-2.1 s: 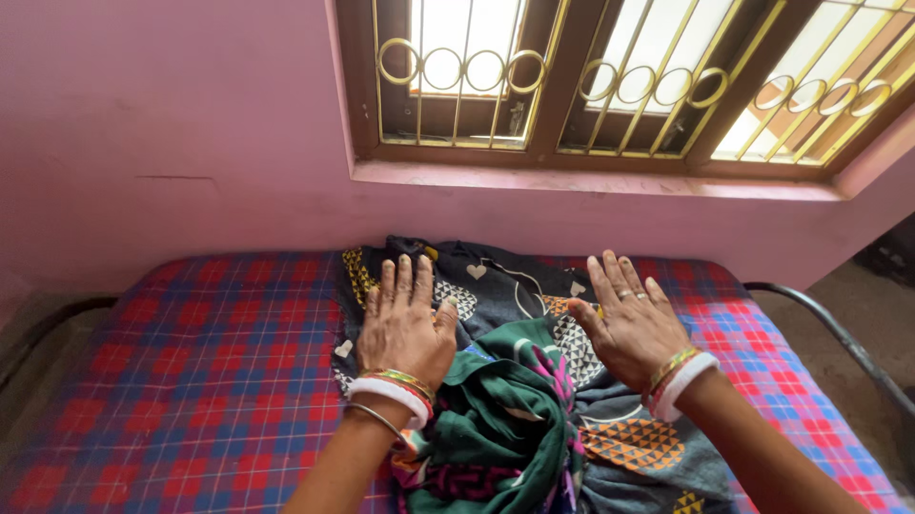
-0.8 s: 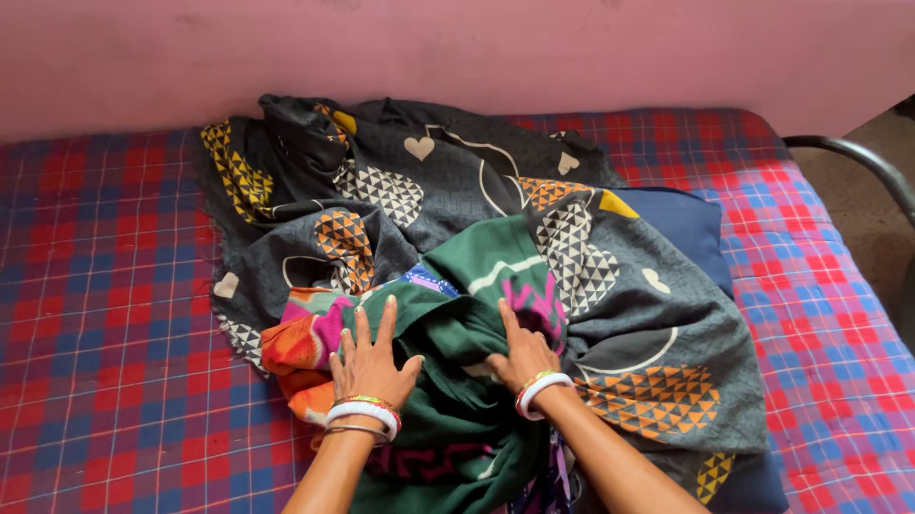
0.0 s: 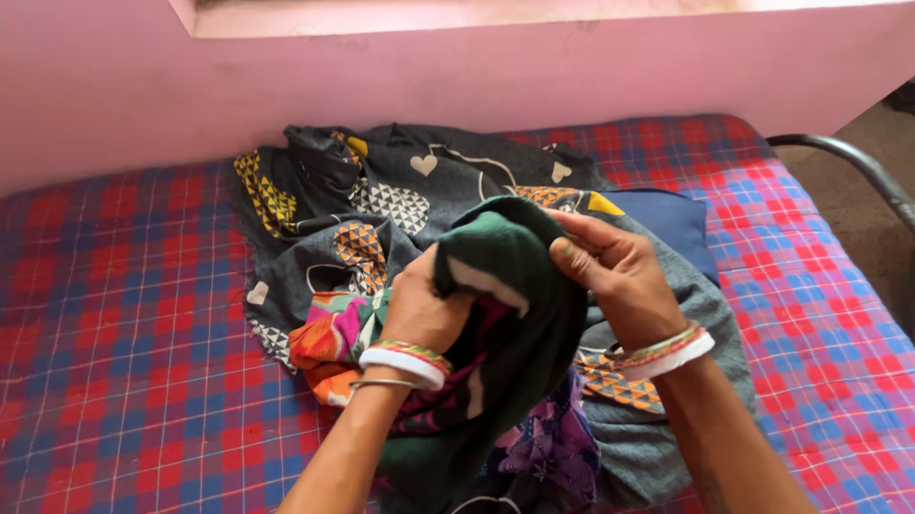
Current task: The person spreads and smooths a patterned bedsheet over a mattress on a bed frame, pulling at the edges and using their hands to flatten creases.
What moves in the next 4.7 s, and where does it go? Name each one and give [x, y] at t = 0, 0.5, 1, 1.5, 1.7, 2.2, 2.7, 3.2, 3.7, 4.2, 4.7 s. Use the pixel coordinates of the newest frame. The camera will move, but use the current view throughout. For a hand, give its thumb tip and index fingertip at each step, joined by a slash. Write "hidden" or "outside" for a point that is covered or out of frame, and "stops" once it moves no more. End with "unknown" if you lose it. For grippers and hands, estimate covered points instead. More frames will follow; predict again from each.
green multicoloured floral blanket: [465, 343] [544, 387] [681, 362] [861, 284] [890, 293] [662, 348] [618, 344] [632, 314] [691, 344] [681, 327] [667, 331]
left hand: [470, 286]/[478, 258] [510, 342]/[477, 253] [553, 386]/[532, 314] [668, 235]/[681, 186] [782, 248]/[790, 202] [668, 341]/[640, 286] [578, 383]/[538, 300] [569, 380]/[556, 326] [792, 353]/[811, 311] [694, 354]/[675, 263] [598, 365]/[571, 292]
right hand: [556, 247]/[545, 214] [559, 304]/[561, 245] [736, 289]/[741, 234] [868, 246]/[884, 214] outside [720, 339]/[731, 296] [634, 378]/[612, 329] [777, 295]/[756, 279] [757, 379]/[762, 298] [871, 307]/[852, 279] [677, 378]/[666, 310]

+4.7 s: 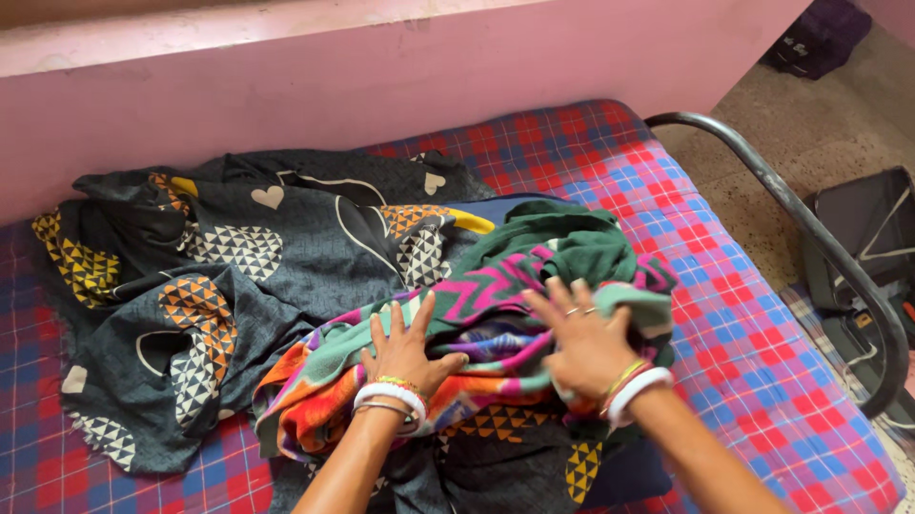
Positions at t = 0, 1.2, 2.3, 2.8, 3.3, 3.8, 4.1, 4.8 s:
green multicoloured floral blanket: [486, 328] [477, 352] [520, 314] [585, 307] [662, 336] [690, 326] [699, 318] [518, 256]
grey heart-patterned bedsheet: [315, 293] [315, 293] [315, 293] [315, 293] [315, 293] [315, 293] [367, 321] [359, 331]
left hand: [465, 364]/[430, 292] [465, 372]/[462, 367] [435, 364]/[406, 314] [432, 337]/[408, 290] [483, 343]/[465, 297] [496, 354]/[480, 310] [480, 419]/[471, 362] [464, 404]/[459, 396]
right hand: [547, 360]/[529, 292] [582, 380]/[577, 305] [486, 382]/[471, 284] [605, 290]/[571, 274] [700, 348]/[677, 294] [675, 331]/[666, 318] [684, 346]/[663, 305] [572, 399]/[535, 374]

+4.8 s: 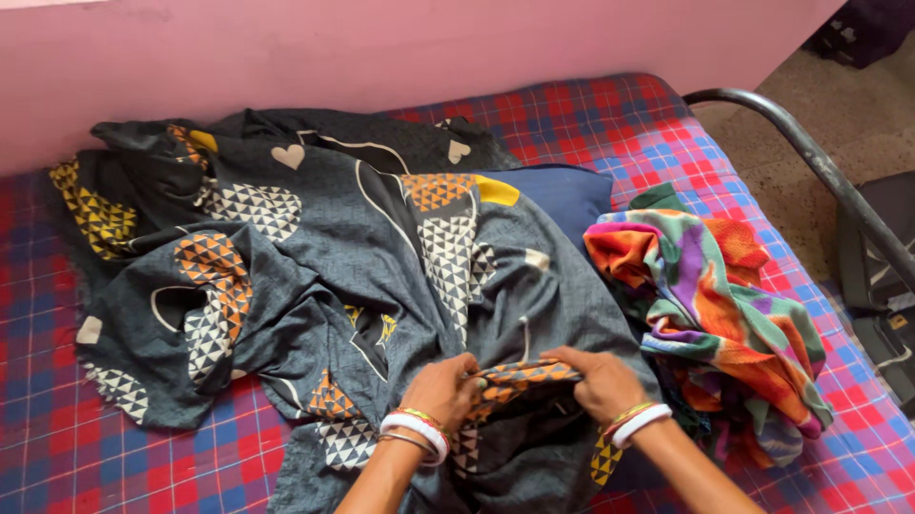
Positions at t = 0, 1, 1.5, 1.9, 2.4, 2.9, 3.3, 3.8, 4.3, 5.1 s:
grey heart-patterned bedsheet: [379, 300] [372, 289] [394, 274] [384, 275] [364, 281] [396, 276] [382, 270] [377, 269] [367, 273] [383, 278]
left hand: [479, 382]/[474, 374] [265, 359]/[260, 303] [284, 373]/[276, 334] [243, 382]/[235, 352] [200, 380]/[178, 330] [220, 423]/[216, 387] [189, 448]/[192, 446] [177, 382]/[114, 354] [211, 353]/[150, 342] [194, 393]/[174, 329]
right hand: [587, 385]/[550, 358] [362, 352]/[371, 306] [360, 353]/[366, 325] [360, 364]/[366, 368] [288, 413]/[295, 342] [336, 406]/[333, 401] [336, 431]/[348, 417] [328, 385]/[322, 310] [327, 388]/[324, 305] [333, 392]/[333, 310]

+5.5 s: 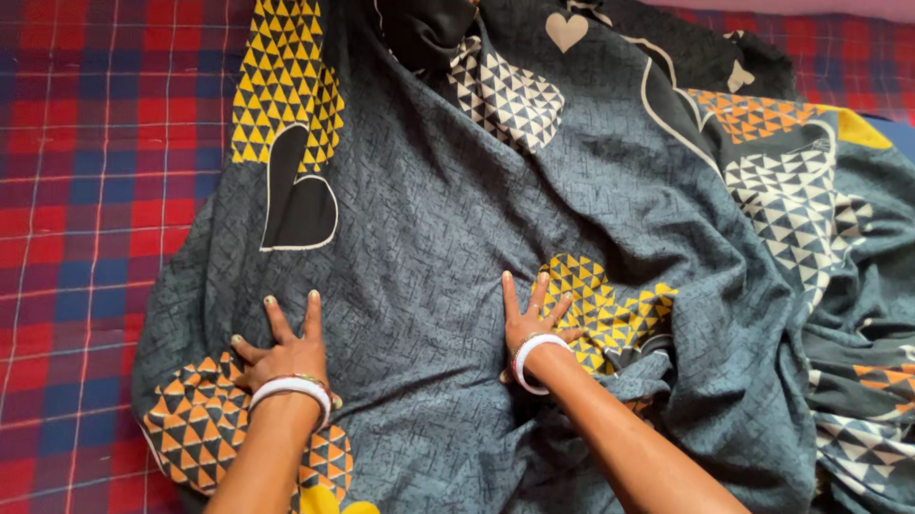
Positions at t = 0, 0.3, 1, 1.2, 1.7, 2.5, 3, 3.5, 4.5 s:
grey heart-patterned bedsheet: [565, 250] [565, 250] [565, 250] [565, 250] [565, 250] [565, 250] [565, 250] [515, 255] [484, 303]
left hand: [332, 404]/[311, 295] [331, 393]/[312, 284] [340, 398]/[318, 280] [340, 398]/[313, 280] [333, 386]/[307, 275] [311, 365]/[311, 278] [301, 352]/[302, 279] [274, 392]/[275, 336] [149, 500]/[195, 410]
right hand: [500, 379]/[509, 274] [503, 376]/[511, 272] [507, 381]/[520, 270] [509, 382]/[518, 271] [510, 371]/[509, 268] [503, 377]/[513, 267] [503, 375]/[510, 261] [447, 335]/[449, 284] [327, 440]/[362, 331]

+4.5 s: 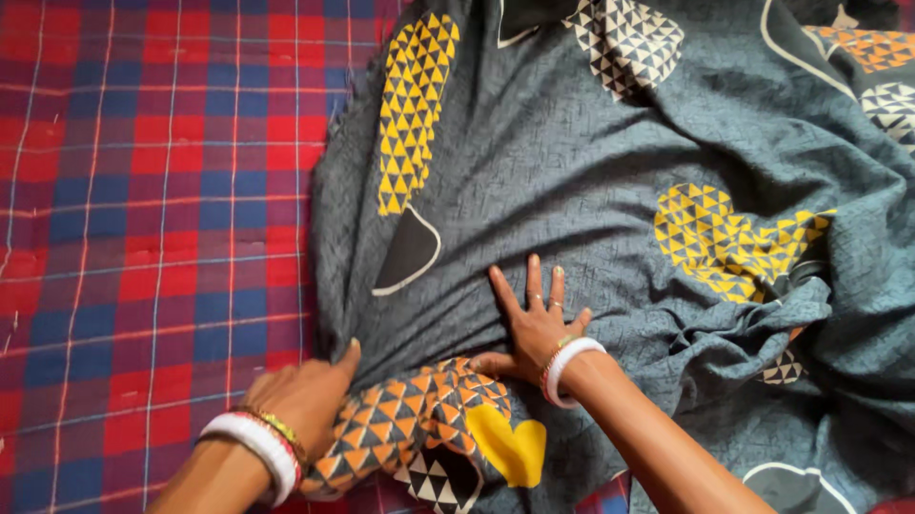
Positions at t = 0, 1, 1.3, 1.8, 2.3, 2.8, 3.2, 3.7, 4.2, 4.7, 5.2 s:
grey heart-patterned bedsheet: [643, 228] [642, 214] [651, 229] [672, 232] [668, 209] [683, 192] [680, 201] [689, 201] [676, 197] [702, 200] [658, 213]
left hand: [323, 424]/[348, 344] [360, 279]/[363, 211] [343, 382]/[344, 376] [380, 287]/[350, 255] [314, 251]/[301, 239] [278, 324]/[272, 302] [400, 237]/[384, 225] [313, 324]/[295, 290] [403, 215]/[377, 195] [246, 259]/[208, 214] [425, 316]/[389, 243]
right hand: [474, 374]/[496, 271] [562, 295]/[541, 262] [586, 411]/[560, 391] [529, 328]/[549, 250] [517, 316]/[545, 221] [520, 322]/[550, 223] [519, 325]/[551, 223] [522, 328]/[552, 224] [517, 323]/[548, 222] [530, 326]/[560, 228] [541, 331]/[557, 237]

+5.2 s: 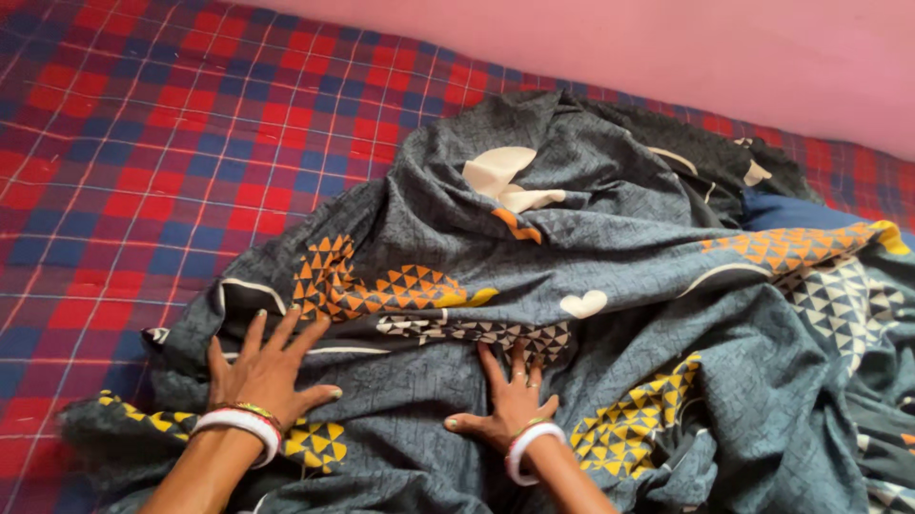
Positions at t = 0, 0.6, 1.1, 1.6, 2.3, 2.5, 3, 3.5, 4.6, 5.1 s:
grey heart-patterned bedsheet: [572, 336] [560, 340] [566, 344] [566, 336] [520, 343] [507, 344] [522, 361] [504, 346] [486, 297] [480, 300]
left hand: [334, 395]/[319, 317] [224, 384]/[249, 362] [265, 451]/[241, 439] [275, 313]/[263, 305] [197, 329]/[184, 283] [198, 326]/[196, 315] [139, 335]/[141, 330] [219, 359]/[217, 322] [249, 218]/[207, 147] [261, 326]/[245, 312]
right hand: [449, 431]/[482, 341] [524, 397]/[508, 371] [514, 445]/[507, 370] [481, 402]/[492, 342] [473, 313]/[480, 317] [422, 239]/[414, 196] [604, 395]/[592, 360] [409, 328]/[412, 279] [403, 259]/[428, 195] [341, 311]/[363, 308]

